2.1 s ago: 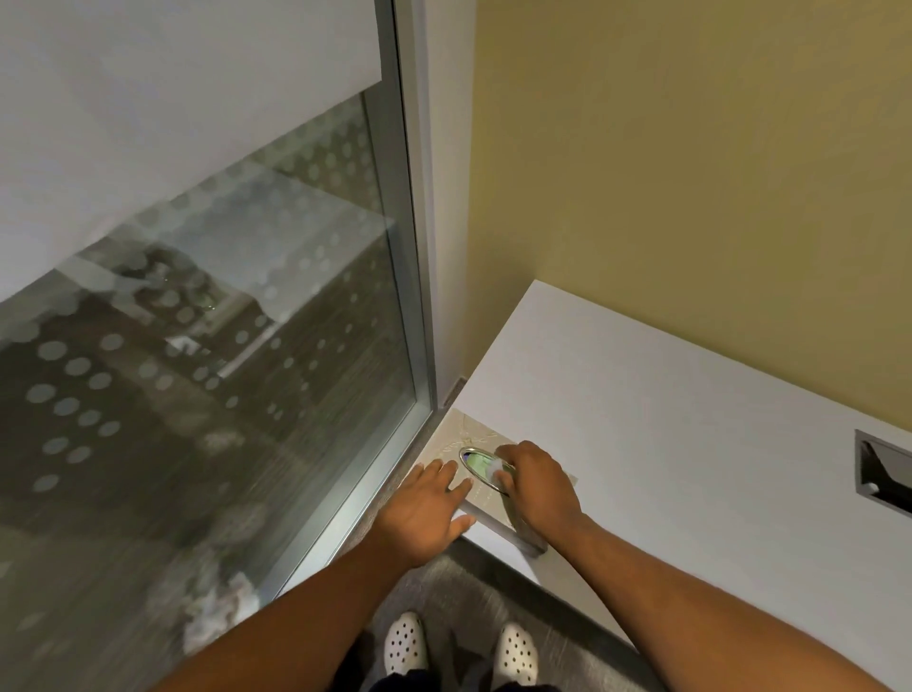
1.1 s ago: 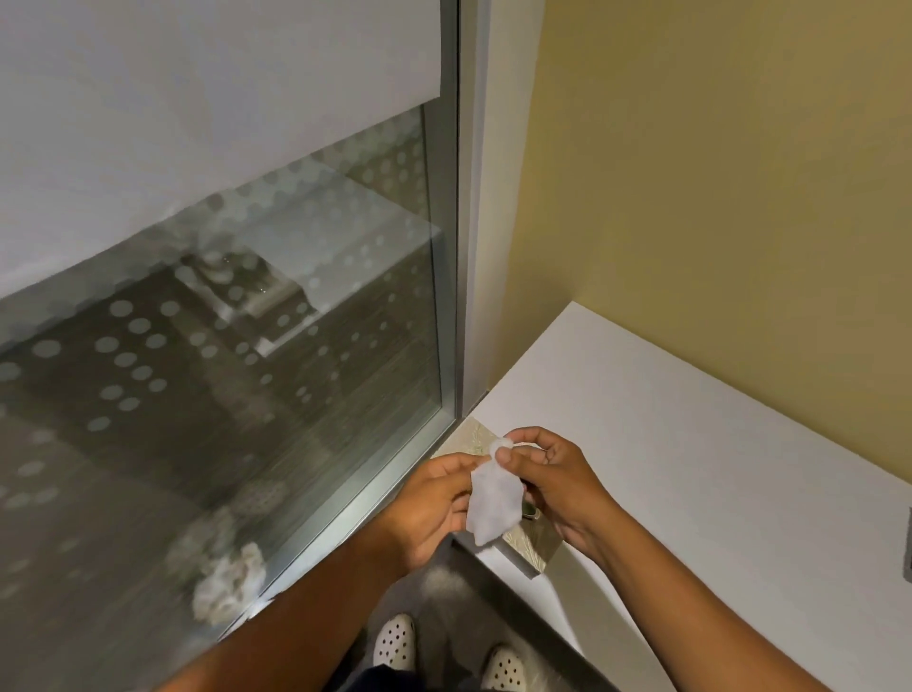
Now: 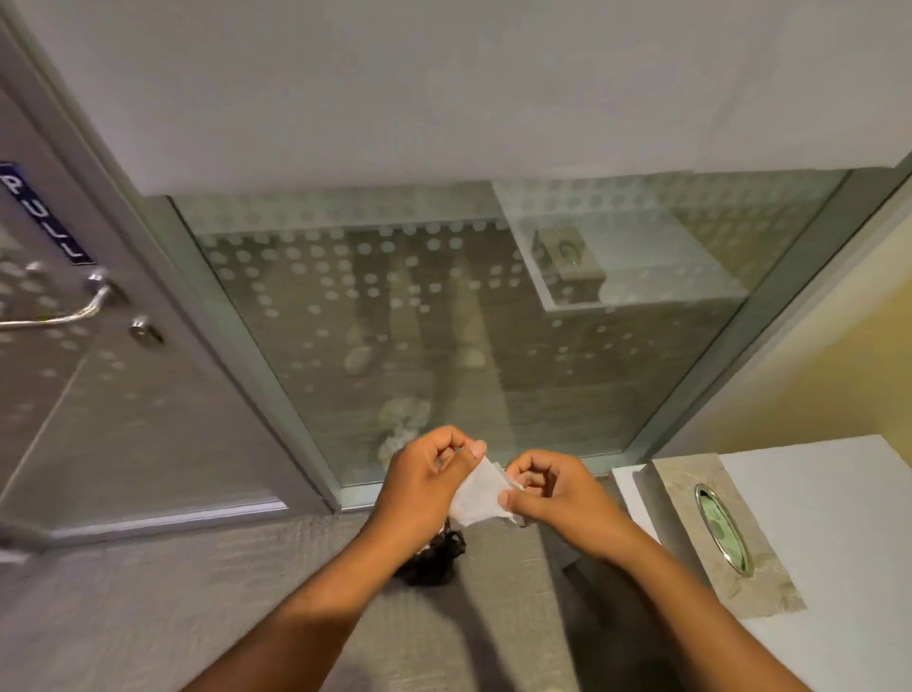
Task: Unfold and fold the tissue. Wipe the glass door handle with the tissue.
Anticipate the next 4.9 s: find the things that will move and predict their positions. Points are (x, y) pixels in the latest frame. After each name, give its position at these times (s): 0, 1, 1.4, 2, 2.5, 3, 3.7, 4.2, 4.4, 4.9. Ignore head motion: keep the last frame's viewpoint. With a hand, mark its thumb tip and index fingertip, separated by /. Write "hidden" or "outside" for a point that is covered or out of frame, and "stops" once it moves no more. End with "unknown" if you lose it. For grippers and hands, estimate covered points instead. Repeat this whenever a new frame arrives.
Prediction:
white tissue: (483, 494) (58, 509) (140, 438) (52, 395) outside outside (56, 316) (55, 309) (37, 334) (83, 311)
left hand: (483, 444)/(477, 468) outside (82, 483)/(85, 415) (13, 408)/outside outside outside (0, 253)/outside (1, 253)/outside (2, 253)/outside (8, 253)/outside
right hand: (504, 500)/(507, 493) (139, 442)/(97, 458) (181, 364)/(165, 363) (93, 380)/(82, 373) (38, 302)/(30, 304) outside outside outside (44, 340)/(33, 327) (47, 341)/(27, 331)

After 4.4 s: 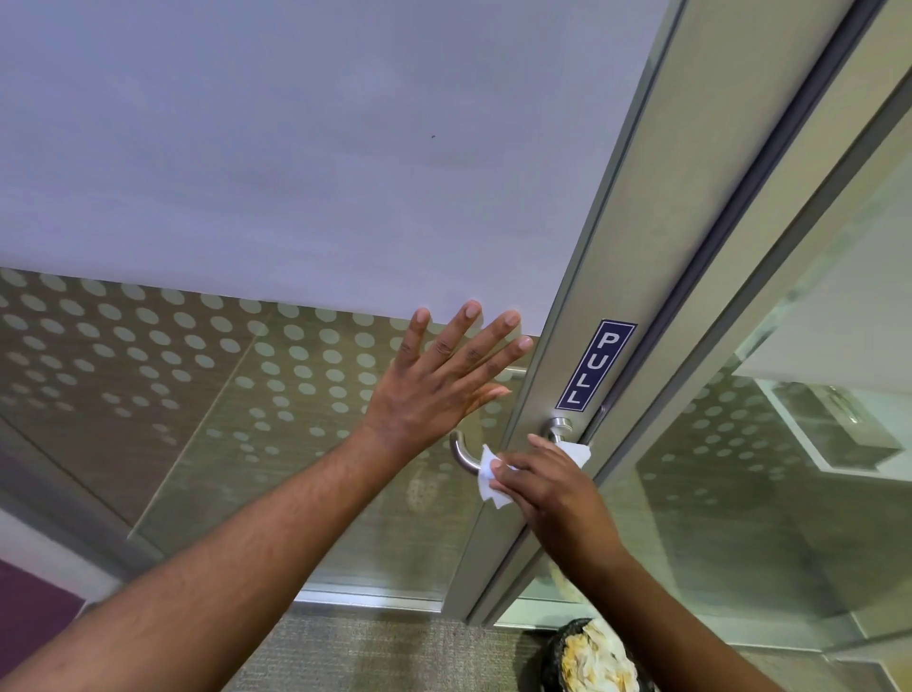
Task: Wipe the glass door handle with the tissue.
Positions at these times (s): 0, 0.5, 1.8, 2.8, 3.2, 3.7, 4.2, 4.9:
white tissue: (499, 475) (553, 459) (532, 480) (541, 488) (521, 497) (550, 495) (484, 499) (453, 485)
right hand: (503, 483)/(500, 468) (497, 481)/(488, 469) (540, 480)/(534, 472) (564, 468)/(563, 461) (528, 500)/(519, 470) (542, 494)/(536, 464) (492, 497)/(479, 473) (454, 474)/(448, 454)

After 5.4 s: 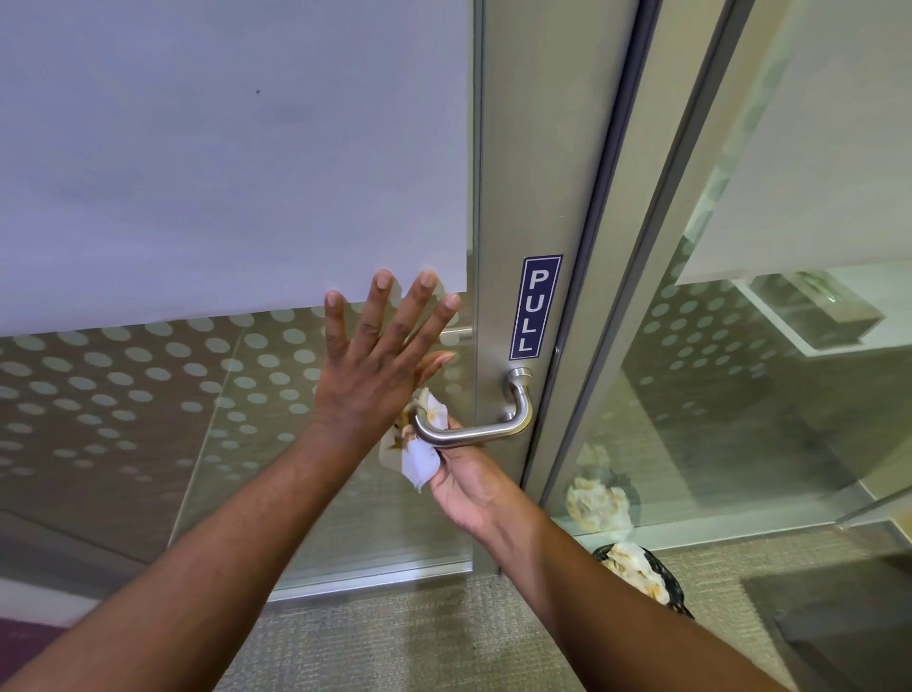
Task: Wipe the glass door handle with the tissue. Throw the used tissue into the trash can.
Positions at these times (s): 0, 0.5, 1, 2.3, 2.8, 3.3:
white tissue: (418, 445) (465, 488) (512, 499) (724, 505) (758, 504) (730, 532)
left hand: (447, 344)/(443, 288) (418, 408)/(408, 354) (496, 534)/(496, 519) (724, 493)/(721, 480) (752, 502)/(742, 487) (704, 529)/(724, 529)
right hand: (422, 410)/(405, 401) (473, 475)/(457, 455) (536, 487)/(534, 454) (738, 514)/(734, 486) (777, 511)/(765, 488) (746, 533)/(742, 523)

